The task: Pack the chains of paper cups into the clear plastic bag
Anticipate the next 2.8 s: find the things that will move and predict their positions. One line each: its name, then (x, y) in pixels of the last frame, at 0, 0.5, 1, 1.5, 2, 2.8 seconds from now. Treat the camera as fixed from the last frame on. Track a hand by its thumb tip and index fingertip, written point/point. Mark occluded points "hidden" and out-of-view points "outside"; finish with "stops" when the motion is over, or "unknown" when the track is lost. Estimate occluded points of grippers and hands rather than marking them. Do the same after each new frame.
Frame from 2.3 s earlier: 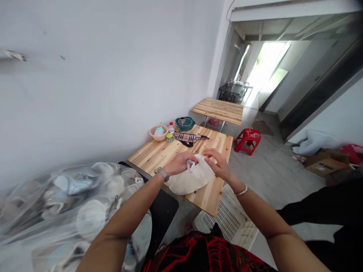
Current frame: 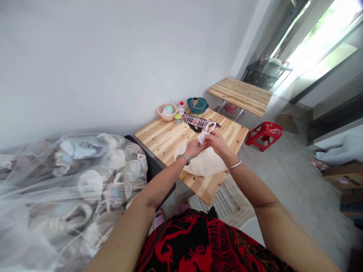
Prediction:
filled translucent white plastic bag: (203, 161) (203, 160) (202, 161) (206, 163) (204, 168) (192, 178)
left hand: (211, 145)/(206, 146) (201, 134)/(201, 142) (204, 139)/(202, 143) (203, 144)/(205, 147) (201, 144)/(203, 144) (177, 190)/(176, 184)
right hand: (203, 136)/(203, 134) (216, 135)/(213, 140) (207, 150)/(211, 154) (203, 143)/(200, 140) (206, 142)/(203, 142) (190, 150)/(190, 147)

